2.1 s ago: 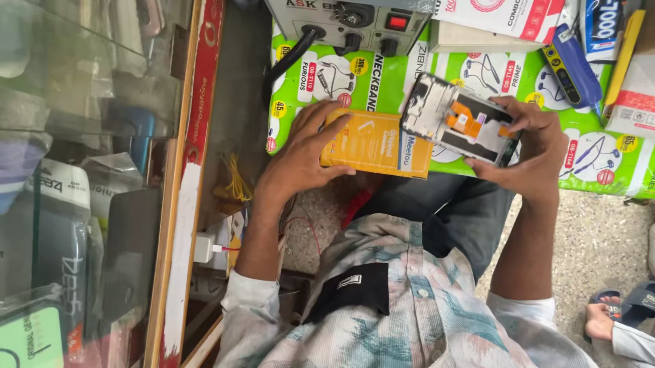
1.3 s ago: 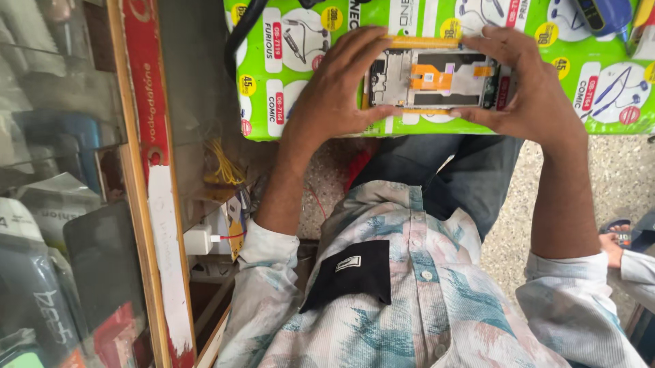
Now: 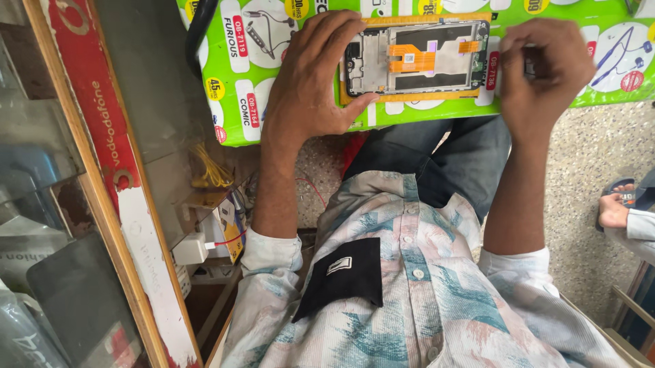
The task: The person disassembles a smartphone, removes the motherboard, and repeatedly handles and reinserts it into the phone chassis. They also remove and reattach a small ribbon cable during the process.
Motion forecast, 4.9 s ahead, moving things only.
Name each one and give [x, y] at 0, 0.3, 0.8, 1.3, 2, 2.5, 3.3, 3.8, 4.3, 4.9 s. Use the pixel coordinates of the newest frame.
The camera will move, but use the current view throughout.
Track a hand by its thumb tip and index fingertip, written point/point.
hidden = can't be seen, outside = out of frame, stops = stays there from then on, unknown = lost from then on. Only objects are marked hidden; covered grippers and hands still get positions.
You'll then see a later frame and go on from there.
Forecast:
left hand: [370, 98]/[360, 22] [393, 93]/[386, 55] [464, 61]/[474, 31] [461, 42]/[466, 22] [464, 27]/[456, 22] [459, 34]/[459, 28] [464, 36]/[467, 16] [465, 30]/[468, 9] [468, 20]/[468, 13] [466, 19]/[466, 15]
right hand: [507, 40]/[514, 35] [469, 67]/[488, 50] [468, 65]/[484, 46] [475, 54]/[485, 35] [477, 44]/[482, 20] [479, 44]/[485, 33] [483, 47]/[485, 29] [489, 47]/[491, 32] [492, 47]/[494, 31] [483, 33]/[487, 12]

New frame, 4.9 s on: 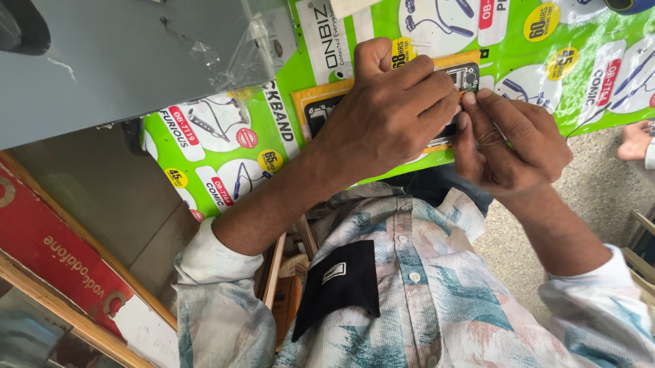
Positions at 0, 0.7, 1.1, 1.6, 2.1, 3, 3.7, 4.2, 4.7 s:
left hand: [442, 108]/[441, 103] [439, 117]/[444, 110] [436, 114]/[439, 112] [434, 117]/[436, 117] [438, 121]/[446, 112] [446, 112]/[445, 101] [441, 111]/[445, 102] [437, 113]/[441, 107] [439, 110]/[445, 102]
right hand: [464, 111]/[466, 95] [489, 124]/[485, 108] [484, 94]/[495, 80] [471, 97]/[486, 80] [483, 101]/[487, 88] [460, 125]/[460, 107] [466, 120]/[465, 97] [468, 123]/[468, 104] [465, 121]/[466, 98]

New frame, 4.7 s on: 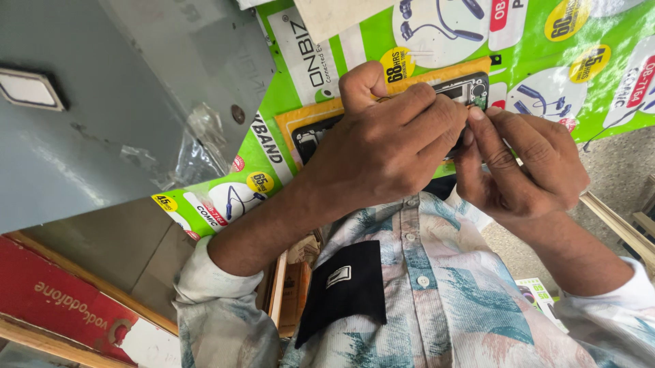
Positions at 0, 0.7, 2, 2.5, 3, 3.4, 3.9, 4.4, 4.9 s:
left hand: [440, 134]/[448, 123] [446, 130]/[458, 113] [446, 122]/[457, 98] [458, 138]/[454, 125] [452, 139]/[462, 126] [445, 136]/[454, 126] [447, 134]/[452, 121] [444, 134]/[447, 120] [441, 135]/[454, 121]
right hand: [472, 135]/[473, 114] [475, 126]/[489, 114] [475, 132]/[492, 115] [458, 133]/[477, 129] [483, 129]/[497, 125] [503, 120]/[511, 116] [479, 133]/[483, 117] [480, 134]/[476, 114] [478, 155]/[481, 122]

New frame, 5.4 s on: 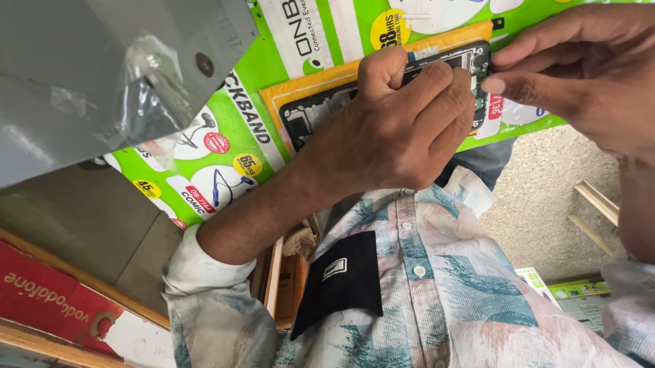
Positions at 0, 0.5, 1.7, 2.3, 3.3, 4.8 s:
left hand: [446, 104]/[450, 96] [448, 104]/[450, 91] [450, 99]/[455, 82] [446, 101]/[455, 86] [456, 94]/[455, 81] [439, 88]/[446, 79]
right hand: [499, 71]/[511, 56] [484, 66]/[504, 59] [500, 82]/[518, 64] [497, 83]/[514, 62] [488, 79]/[512, 65] [498, 74]/[535, 54]

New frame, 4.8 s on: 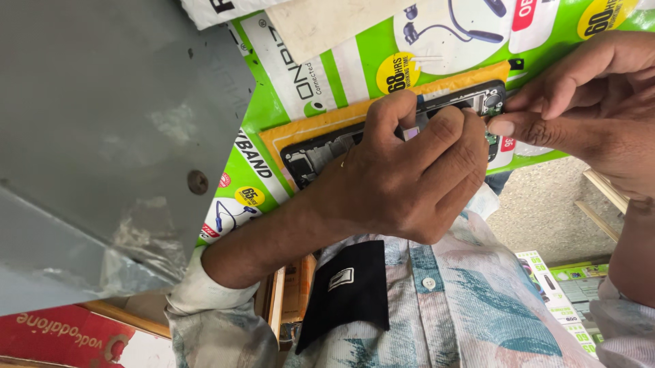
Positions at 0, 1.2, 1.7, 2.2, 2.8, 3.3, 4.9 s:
left hand: [449, 146]/[457, 136] [455, 156]/[465, 148] [441, 168]/[446, 155] [443, 161]/[441, 156] [455, 161]/[465, 139] [448, 162]/[462, 137] [352, 262]/[293, 284]
right hand: [512, 114]/[553, 99] [512, 106]/[558, 105] [500, 107]/[556, 111] [502, 106]/[555, 110] [502, 105]/[554, 111] [502, 112]/[554, 111] unknown

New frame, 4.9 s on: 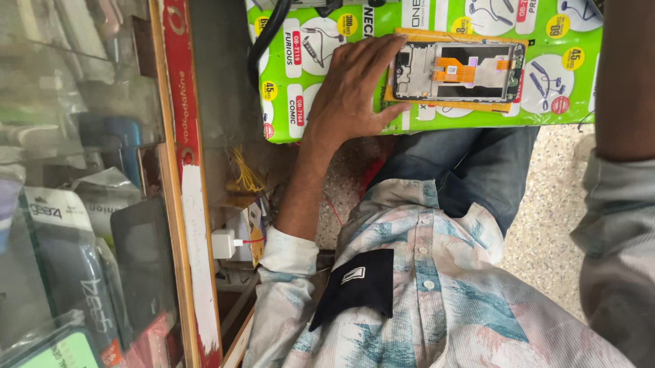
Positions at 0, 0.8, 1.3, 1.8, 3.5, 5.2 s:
green phone motherboard: hidden hidden [473, 106] [479, 83] [420, 61] [416, 60]
left hand: [417, 105]/[410, 22] [416, 90]/[401, 37] [446, 104]/[453, 92] [436, 120]/[427, 87] [415, 97]/[399, 21] [411, 94]/[411, 63]

